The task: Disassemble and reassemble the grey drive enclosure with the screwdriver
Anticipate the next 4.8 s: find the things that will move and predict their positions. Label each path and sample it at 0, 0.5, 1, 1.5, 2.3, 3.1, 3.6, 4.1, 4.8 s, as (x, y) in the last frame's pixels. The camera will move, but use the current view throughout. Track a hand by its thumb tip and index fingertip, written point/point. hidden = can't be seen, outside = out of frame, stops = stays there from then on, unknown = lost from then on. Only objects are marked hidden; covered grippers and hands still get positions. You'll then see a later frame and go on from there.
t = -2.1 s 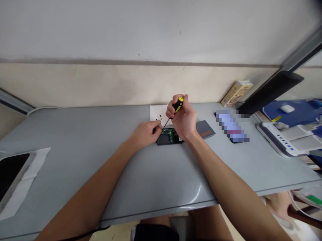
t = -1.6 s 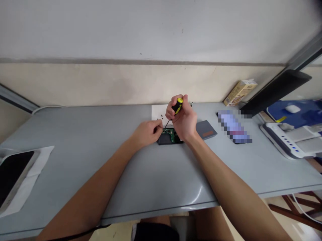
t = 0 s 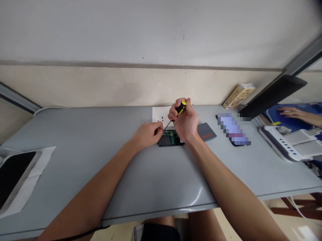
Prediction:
black and yellow screwdriver: (178, 112) (180, 111) (178, 112) (180, 111) (180, 111) (178, 112) (184, 109) (194, 106) (209, 109)
left hand: (160, 131)/(161, 134) (159, 131)/(161, 134) (160, 131)/(161, 134) (160, 131)/(161, 134) (160, 131)/(161, 134) (158, 128)/(160, 129) (163, 130)/(164, 130) (164, 127)/(162, 130) (177, 117)/(175, 119)
right hand: (197, 93)/(180, 107) (196, 92)/(181, 107) (194, 92)/(180, 107) (197, 93)/(181, 107) (191, 94)/(181, 107) (190, 95)/(181, 108) (198, 94)/(189, 105) (206, 96)/(202, 101) (223, 104)/(223, 105)

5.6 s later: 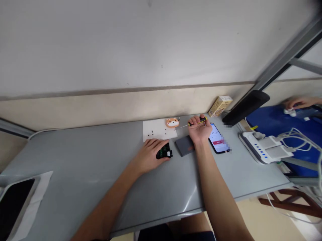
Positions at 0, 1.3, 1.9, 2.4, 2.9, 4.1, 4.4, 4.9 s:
black and yellow screwdriver: (194, 123) (195, 123) (206, 131) (184, 142) (183, 145) (188, 144) stops
green circuit board: (165, 151) (176, 169) stops
left hand: (169, 158)/(170, 141) (164, 156)/(170, 150) (149, 148)/(151, 148) (147, 144)/(150, 144) stops
right hand: (205, 117)/(204, 119) (208, 117)/(205, 120) (198, 126)/(195, 129) (181, 141)/(180, 139) stops

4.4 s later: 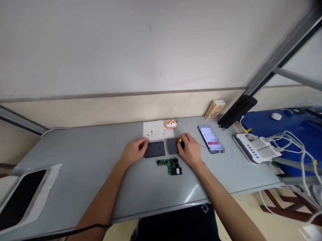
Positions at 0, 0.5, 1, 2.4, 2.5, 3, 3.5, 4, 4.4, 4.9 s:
black and yellow screwdriver: (183, 143) (182, 143) (181, 143) (183, 144) (182, 145) (184, 145) (184, 169) (178, 162) (171, 143) (167, 147)
green circuit board: (171, 166) (171, 166) (171, 166) (171, 166) (171, 166) (171, 166) (171, 166) (166, 160) (161, 142) (157, 147)
left hand: (147, 143)/(149, 144) (148, 144)/(149, 144) (147, 143)/(149, 144) (146, 144)/(149, 145) (146, 144)/(149, 145) (145, 144)/(148, 144) (142, 145)/(145, 143) (138, 144)/(141, 141) (143, 148)/(146, 145) (143, 148)/(146, 145)
right hand: (179, 142)/(178, 141) (178, 141)/(177, 140) (176, 140)/(176, 140) (178, 142)/(177, 142) (178, 142)/(177, 142) (178, 142)/(178, 142) (175, 168)/(174, 162) (169, 167)/(168, 160) (163, 147)/(163, 141) (159, 155)/(160, 148)

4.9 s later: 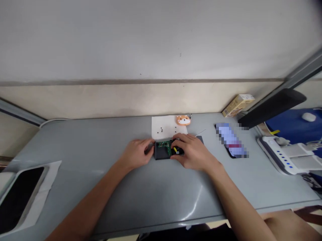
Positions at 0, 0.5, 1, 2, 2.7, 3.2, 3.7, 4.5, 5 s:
black and yellow screwdriver: (181, 147) (178, 150) (209, 134) (197, 129) (197, 132) (191, 135) (191, 140) stops
left hand: (152, 147)/(155, 143) (152, 147)/(154, 146) (164, 153)/(167, 140) (171, 156)/(174, 142) (169, 150)/(170, 143) (165, 148)/(168, 148) (174, 157)/(173, 140) (172, 155)/(174, 143) (173, 155)/(172, 149)
right hand: (172, 156)/(172, 149) (172, 160)/(171, 149) (224, 124)/(205, 129) (207, 120)/(195, 128) (207, 119)/(196, 130) (199, 122)/(190, 134) (195, 127)/(193, 138) (192, 128)/(190, 139) (193, 128)/(190, 139)

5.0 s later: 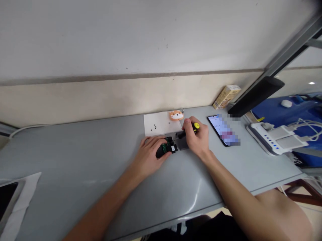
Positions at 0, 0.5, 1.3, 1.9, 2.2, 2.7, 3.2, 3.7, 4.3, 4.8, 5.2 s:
black and yellow screwdriver: (184, 133) (180, 132) (182, 131) (181, 126) (177, 125) (180, 127) (181, 127) stops
right hand: (186, 120)/(185, 131) (175, 120)/(178, 131) (178, 122)/(180, 133) (177, 116)/(173, 119) (181, 113)/(178, 117) (186, 113)/(181, 119) (185, 115)/(186, 120) (187, 114)/(183, 119) (187, 116)/(186, 123) (186, 113)/(182, 119) (190, 108)/(180, 116)

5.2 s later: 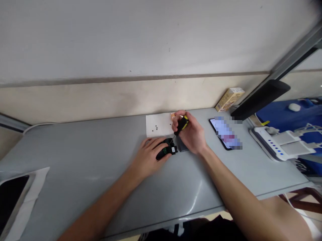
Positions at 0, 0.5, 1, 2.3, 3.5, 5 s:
black and yellow screwdriver: (181, 127) (179, 126) (178, 126) (177, 125) (177, 121) (174, 126)
left hand: (169, 152)/(169, 147) (168, 152)/(169, 147) (168, 152)/(168, 147) (169, 152)/(169, 147) (154, 139)/(154, 135) (149, 138)/(153, 139)
right hand: (190, 111)/(180, 119) (190, 113)/(178, 118) (187, 114)/(181, 119) (184, 115)/(173, 116) (189, 110)/(182, 116) (181, 115)/(177, 118)

